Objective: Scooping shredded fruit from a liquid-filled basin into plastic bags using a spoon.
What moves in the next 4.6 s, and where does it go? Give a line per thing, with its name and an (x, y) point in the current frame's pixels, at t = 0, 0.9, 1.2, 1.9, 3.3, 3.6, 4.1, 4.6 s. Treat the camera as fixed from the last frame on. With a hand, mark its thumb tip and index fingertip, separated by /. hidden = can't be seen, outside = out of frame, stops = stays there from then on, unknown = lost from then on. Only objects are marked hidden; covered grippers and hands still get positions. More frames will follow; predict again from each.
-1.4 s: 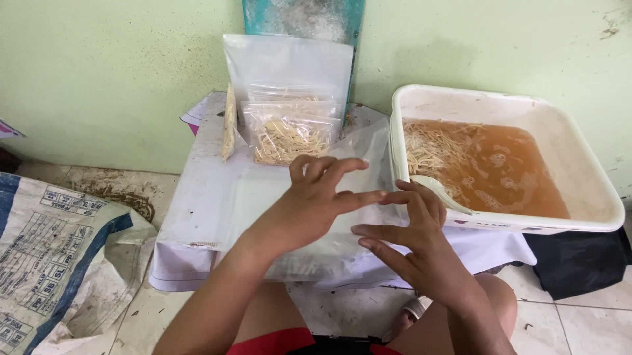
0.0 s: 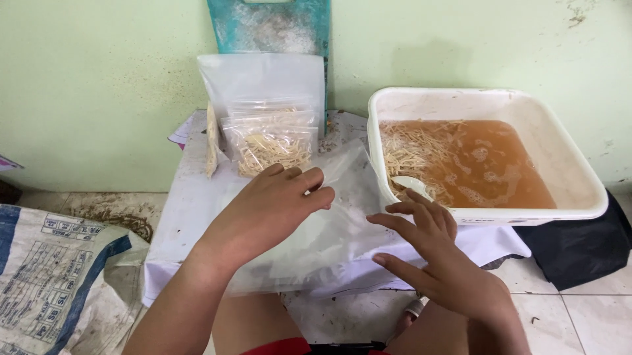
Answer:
empty clear plastic zip bag: (316, 222) (349, 213) (347, 201) (346, 204) (354, 196) stops
white plastic spoon: (415, 187) (439, 179) (483, 172) (552, 205) (493, 156) (547, 203) (531, 191) (496, 157)
left hand: (306, 212)/(315, 203) (367, 177)/(360, 183) (363, 164)/(359, 170) (361, 176)/(363, 177) (363, 178)/(364, 179) (364, 181)/(365, 182) stops
right hand: (381, 263)/(373, 225) (479, 195)/(471, 184) (531, 160)/(517, 165) (562, 200)/(570, 200) (522, 157)/(530, 159) (579, 191)/(588, 195) (550, 192)/(554, 192) (513, 165)/(513, 160)

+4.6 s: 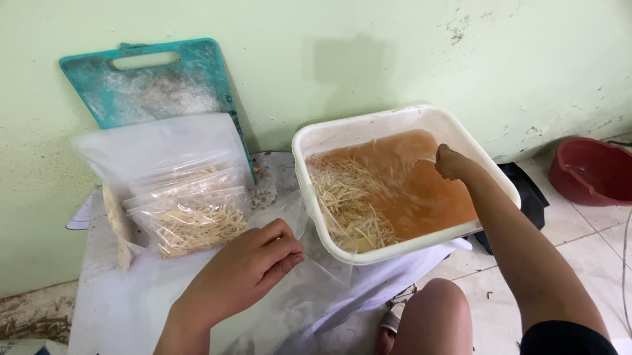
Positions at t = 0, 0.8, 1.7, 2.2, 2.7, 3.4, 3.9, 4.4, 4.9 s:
empty clear plastic zip bag: (294, 281) (292, 283) (295, 292) stops
white plastic spoon: (425, 161) (429, 145) (406, 176) (386, 160) (426, 159) (422, 206) (365, 191) (447, 164) (409, 177)
left hand: (297, 263)/(298, 260) (294, 264)/(295, 260) (297, 272)/(297, 270) (298, 271)/(298, 268) (294, 273)/(295, 271) stops
right hand: (441, 166)/(439, 160) (456, 156)/(458, 144) (417, 187)/(414, 173) (418, 181)/(416, 169) (457, 175)/(453, 164) (447, 208)/(440, 200) (400, 192)/(393, 184) (475, 170)/(472, 161) (429, 184)/(424, 176)

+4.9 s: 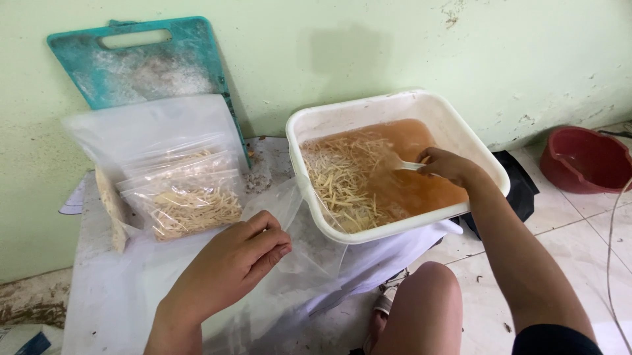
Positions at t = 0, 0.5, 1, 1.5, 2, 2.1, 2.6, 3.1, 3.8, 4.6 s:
white plastic spoon: (403, 165) (347, 161) (437, 145) (406, 145) (362, 145) (350, 148) (353, 137) (462, 165) (416, 175) (385, 172)
right hand: (422, 172)/(418, 164) (381, 161)/(377, 157) (457, 151)/(462, 144) (418, 154)/(418, 144) (384, 155)/(379, 147) (375, 156)/(369, 149) (391, 137)/(379, 136) (484, 164)/(477, 157) (439, 177)/(433, 170) (421, 174)/(409, 166)

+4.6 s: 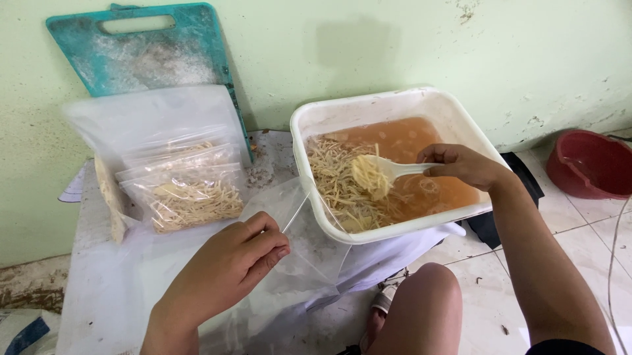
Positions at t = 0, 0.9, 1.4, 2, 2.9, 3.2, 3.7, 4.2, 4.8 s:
white plastic spoon: (393, 171) (468, 168) (469, 191) (416, 203) (415, 150) (471, 170) (443, 181) (406, 183) (400, 169)
right hand: (430, 174)/(418, 166) (489, 164)/(485, 162) (490, 185)/(482, 179) (448, 196)/(435, 193) (450, 156)/(443, 147) (497, 162)/(498, 162) (464, 181)/(466, 175) (435, 184)/(428, 178) (443, 172)/(434, 164)

